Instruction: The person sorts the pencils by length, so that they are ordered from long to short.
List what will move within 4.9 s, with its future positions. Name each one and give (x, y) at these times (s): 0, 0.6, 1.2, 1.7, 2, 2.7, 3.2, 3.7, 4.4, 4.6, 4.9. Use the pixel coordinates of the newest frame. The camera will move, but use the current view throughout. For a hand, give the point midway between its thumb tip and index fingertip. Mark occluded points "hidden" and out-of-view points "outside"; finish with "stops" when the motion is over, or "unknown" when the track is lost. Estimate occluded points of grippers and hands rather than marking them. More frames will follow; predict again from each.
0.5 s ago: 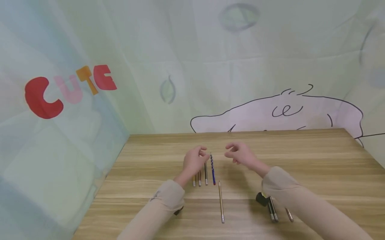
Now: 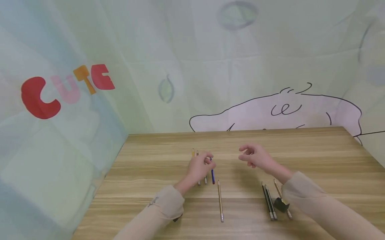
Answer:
yellow pencil: (220, 201) (220, 201) (220, 201) (220, 201) (221, 200) (221, 200) (221, 200) (220, 200) (219, 195) (220, 191) (222, 184)
tan pencil: (283, 199) (283, 199) (283, 199) (283, 199) (283, 199) (284, 199) (284, 199) (284, 199) (284, 196) (283, 192) (282, 185)
left hand: (207, 159) (210, 171) (212, 184) (213, 189) (214, 191) (216, 191) (216, 192) (216, 192) (215, 184) (215, 180) (215, 174)
right hand: (231, 154) (249, 163) (261, 170) (267, 178) (268, 183) (268, 188) (268, 188) (267, 189) (269, 186) (269, 183) (268, 176)

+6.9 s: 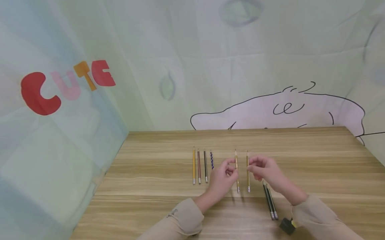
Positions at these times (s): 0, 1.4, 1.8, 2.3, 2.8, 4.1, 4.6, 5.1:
yellow pencil: (237, 171) (237, 171) (234, 169) (226, 163) (221, 162) (219, 167) stops
tan pencil: (248, 171) (245, 172) (243, 171) (238, 167) (236, 164) (232, 165) (232, 165) (228, 165)
left hand: (229, 165) (229, 166) (226, 163) (218, 157) (214, 156) (214, 161) stops
right hand: (239, 166) (236, 167) (234, 165) (229, 160) (227, 158) (224, 159) (223, 159) (219, 159)

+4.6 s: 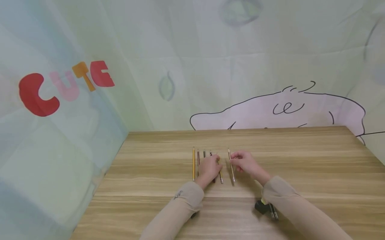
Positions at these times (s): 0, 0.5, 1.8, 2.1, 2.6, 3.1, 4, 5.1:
tan pencil: (232, 165) (227, 165) (224, 166) stops
left hand: (214, 161) (212, 161) (212, 161) (212, 160) (212, 160) (212, 160) (218, 157) (247, 177)
right hand: (222, 160) (219, 159) (216, 161) (216, 161) (216, 161) (216, 161) (225, 154) (254, 167)

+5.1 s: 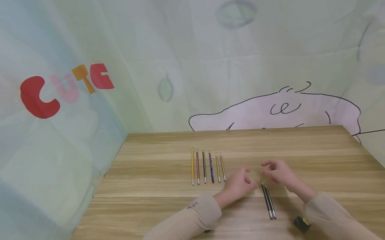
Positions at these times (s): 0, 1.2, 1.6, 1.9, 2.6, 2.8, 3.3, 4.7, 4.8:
dark pencil with silver end: (266, 200) (267, 200) (264, 200) (259, 198) (257, 197) (256, 197) (255, 188) (249, 170) (249, 170)
short dark pencil with silver end: (270, 201) (271, 201) (272, 201) (274, 202) (275, 201) (276, 200) (274, 192) (256, 172) (255, 172)
left hand: (246, 177) (257, 190) (255, 191) (253, 192) (251, 193) (251, 193) (250, 184) (242, 166) (242, 166)
right hand: (252, 167) (258, 188) (259, 189) (259, 190) (260, 191) (260, 192) (260, 184) (248, 165) (247, 165)

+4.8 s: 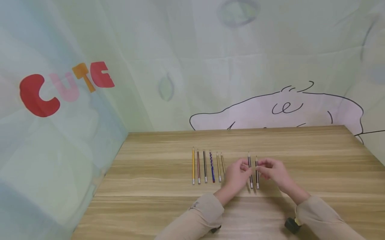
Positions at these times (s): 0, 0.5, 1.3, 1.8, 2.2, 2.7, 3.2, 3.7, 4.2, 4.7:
dark pencil with silver end: (250, 170) (246, 168) (234, 165) stops
short dark pencil with silver end: (257, 172) (254, 170) (244, 166) (240, 166) stops
left hand: (243, 166) (238, 164) (227, 161) (225, 161) stops
right hand: (248, 165) (245, 162) (234, 158) (231, 159) stops

